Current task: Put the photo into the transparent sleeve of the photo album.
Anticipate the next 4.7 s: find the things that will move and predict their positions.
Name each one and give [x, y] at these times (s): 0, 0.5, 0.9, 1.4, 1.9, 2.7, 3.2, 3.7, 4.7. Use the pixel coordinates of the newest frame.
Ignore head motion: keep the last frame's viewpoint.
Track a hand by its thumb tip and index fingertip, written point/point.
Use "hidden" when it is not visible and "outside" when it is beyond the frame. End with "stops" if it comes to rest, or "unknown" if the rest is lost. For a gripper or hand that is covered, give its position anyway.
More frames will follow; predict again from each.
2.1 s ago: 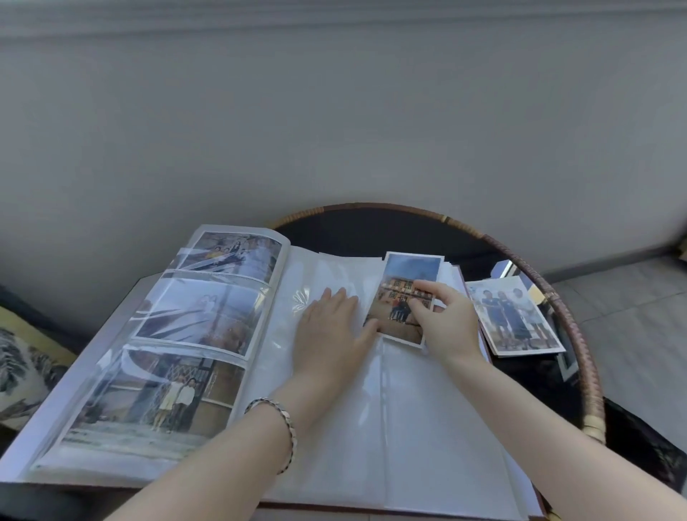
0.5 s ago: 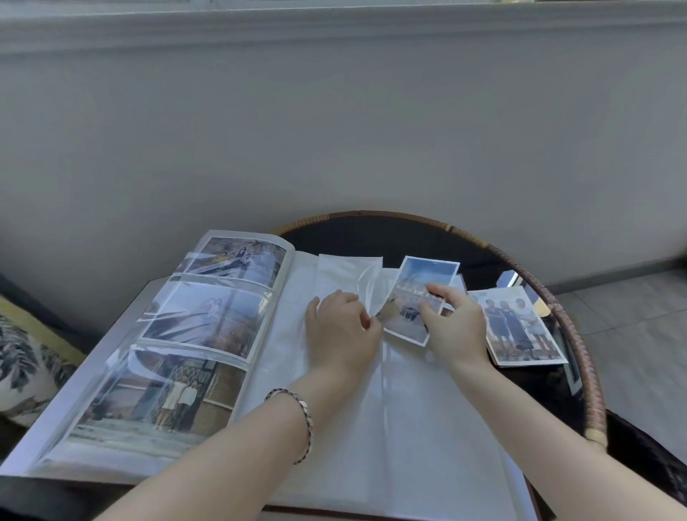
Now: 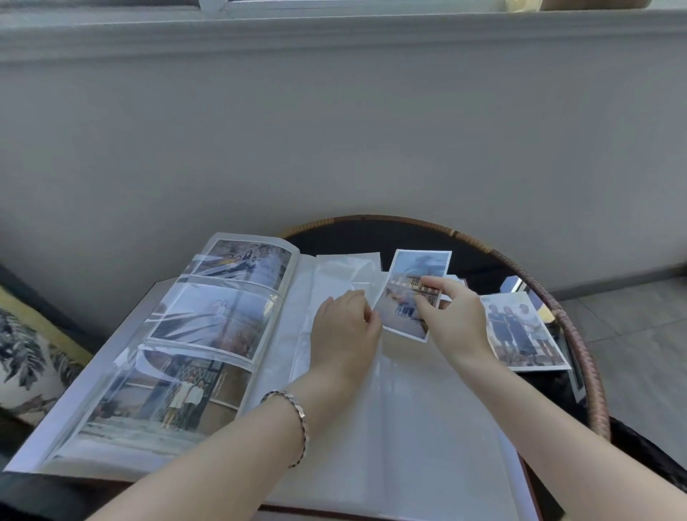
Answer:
photo of a temple under blue sky: [411, 293] [383, 290] [376, 294] [353, 302] [343, 301] stops
photo of three women: [521, 331] [521, 331] [521, 331] [521, 331] [521, 331] [521, 331] [502, 329] [535, 335] [420, 413]
left hand: [371, 308]/[367, 322] [373, 307]/[372, 321] [372, 310]/[371, 316] [370, 337]/[315, 291] [376, 352]/[313, 288] [374, 354]/[311, 288] [379, 357]/[348, 312] [399, 409]/[352, 392] [365, 385]/[341, 427]
right hand: [418, 292]/[417, 274] [392, 284]/[385, 277] [401, 286]/[397, 284] [380, 297]/[375, 301] [377, 297]/[369, 304] [356, 299]/[359, 304] [494, 307]/[511, 294] [540, 332]/[551, 334] [436, 404]/[445, 397]

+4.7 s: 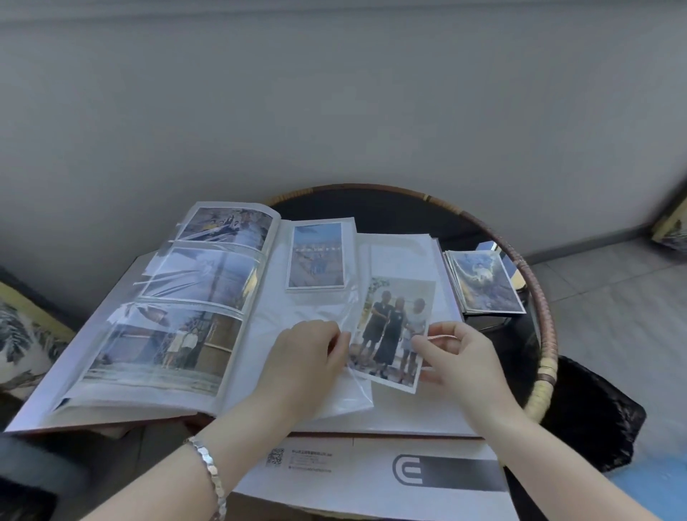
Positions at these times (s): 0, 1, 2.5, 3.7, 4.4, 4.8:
photo of three women: [392, 332] [333, 358] [322, 356] [324, 367] stops
photo of a person in a white top: [484, 281] [484, 281] [484, 281] [404, 273] [315, 268] [342, 264]
left hand: [345, 323]/[325, 357] [295, 334]/[299, 310] [299, 333]/[302, 296] [414, 263]/[414, 275] [313, 266]/[303, 253] [340, 261]/[335, 253]
right hand: [408, 335]/[416, 329] [349, 361]/[358, 344] [338, 352]/[343, 343] [427, 297]/[414, 286] [366, 271]/[387, 260] [387, 271]/[391, 280]

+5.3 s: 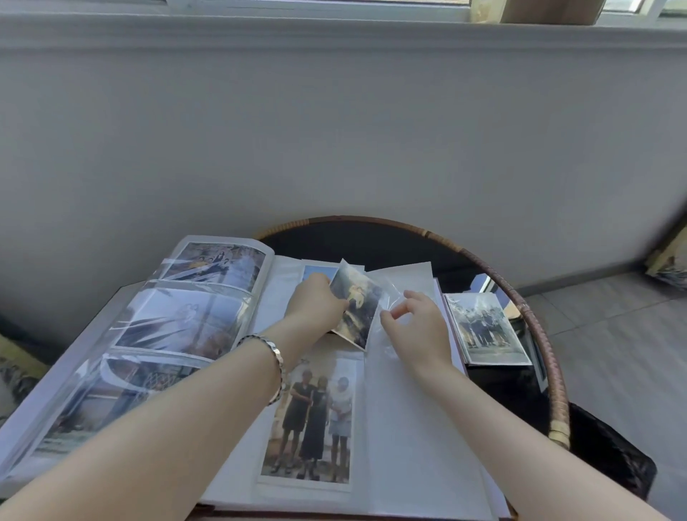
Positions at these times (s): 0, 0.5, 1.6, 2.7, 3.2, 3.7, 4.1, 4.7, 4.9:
photo of a person in a white top: [353, 303] [364, 295] [408, 314] [409, 325] stops
group photo of people in dark clothes: [486, 329] [486, 329] [486, 329] [421, 319] [295, 365] [309, 383] [315, 392] [330, 410] [332, 415]
left hand: [346, 299]/[336, 300] [347, 290]/[338, 281] [393, 318]/[378, 308] [400, 310]/[405, 330] [291, 351]/[270, 314] [304, 362]/[294, 331] [312, 370]/[305, 342] [326, 383]/[328, 366] [332, 387]/[334, 377]
right hand: [384, 312]/[386, 324] [405, 328]/[398, 318] [425, 342]/[423, 319] [447, 338]/[435, 328] [350, 466]/[350, 377] [379, 433]/[375, 415] [377, 454]/[376, 394] [393, 431]/[396, 443] [393, 429]/[399, 443]

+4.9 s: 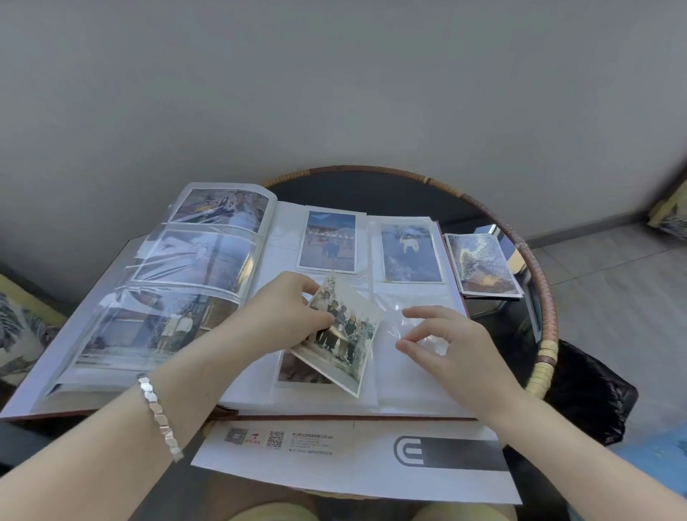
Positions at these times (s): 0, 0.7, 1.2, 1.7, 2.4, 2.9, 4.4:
group photo of people in dark clothes: [339, 335] [357, 336] [369, 335] [386, 346] [419, 349] [424, 349] [428, 356]
left hand: [338, 310]/[340, 302] [351, 314]/[352, 303] [353, 307]/[356, 283] [368, 328]/[360, 299] [389, 346]/[385, 328] [396, 323]/[383, 280] [404, 320]/[401, 318]
right hand: [396, 345]/[401, 354] [397, 338]/[401, 346] [390, 358]/[388, 348] [430, 346]/[420, 331] [434, 345]/[422, 329] [436, 340]/[424, 324] [525, 318]/[508, 303]

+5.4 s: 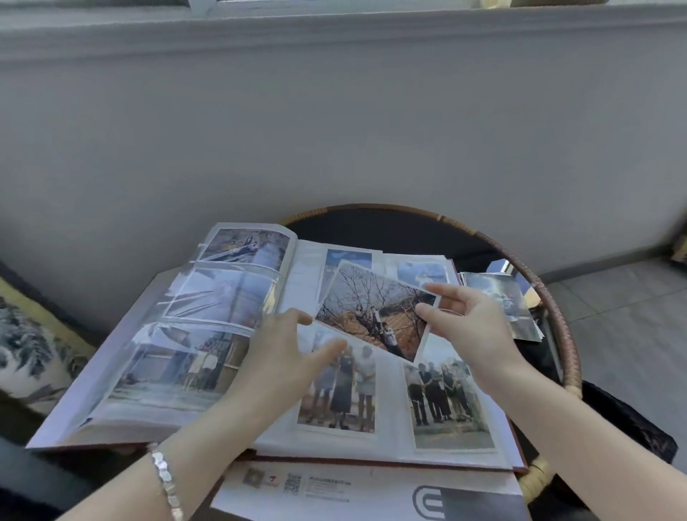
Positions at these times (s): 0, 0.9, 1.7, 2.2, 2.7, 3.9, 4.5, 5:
photo of a bare tree: [377, 310] [404, 278] [433, 272] [413, 275] [379, 272] [329, 268] stops
left hand: [347, 335]/[319, 321] [364, 344]/[355, 306] [377, 291]/[348, 264] [368, 283]/[360, 271] [372, 297]/[357, 270] [353, 342]/[326, 335] [357, 330]/[336, 285] [359, 323]/[337, 288]
right hand: [413, 303]/[419, 283] [442, 264]/[435, 269] [473, 251]/[467, 250] [446, 256]/[443, 258] [408, 259]/[402, 276] [363, 267]/[372, 273] [382, 272]/[384, 262] [495, 337]/[490, 312]

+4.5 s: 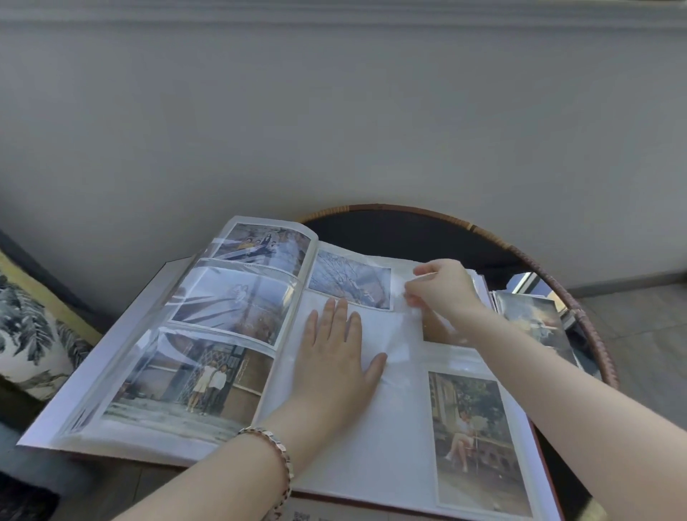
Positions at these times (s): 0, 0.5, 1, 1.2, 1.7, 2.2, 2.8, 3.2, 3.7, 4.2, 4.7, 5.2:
photo of a stone bridge: [536, 322] [539, 334] [558, 331] [519, 348] [495, 361] [485, 362] [421, 356] [401, 357] [357, 348] [355, 347] [348, 347] [348, 347]
left hand: [382, 355]/[357, 296] [382, 343]/[358, 300] [384, 342]/[367, 313] [413, 356]/[384, 322] [397, 355]/[392, 354] [393, 352]/[393, 362] [400, 354]/[397, 364] [380, 354]/[365, 333] [374, 364]/[334, 303] [375, 366]/[336, 305] [382, 369]/[353, 315] [428, 409]/[395, 348]
right hand: [408, 286]/[411, 274] [530, 371]/[525, 340] [591, 349]/[573, 346] [555, 351]/[531, 346] [534, 361]/[506, 338] [510, 363]/[499, 337] [444, 352]/[435, 332] [447, 345]/[449, 321] [404, 345]/[399, 336] [397, 341]/[404, 353] [406, 338]/[407, 331] [519, 381]/[527, 345]

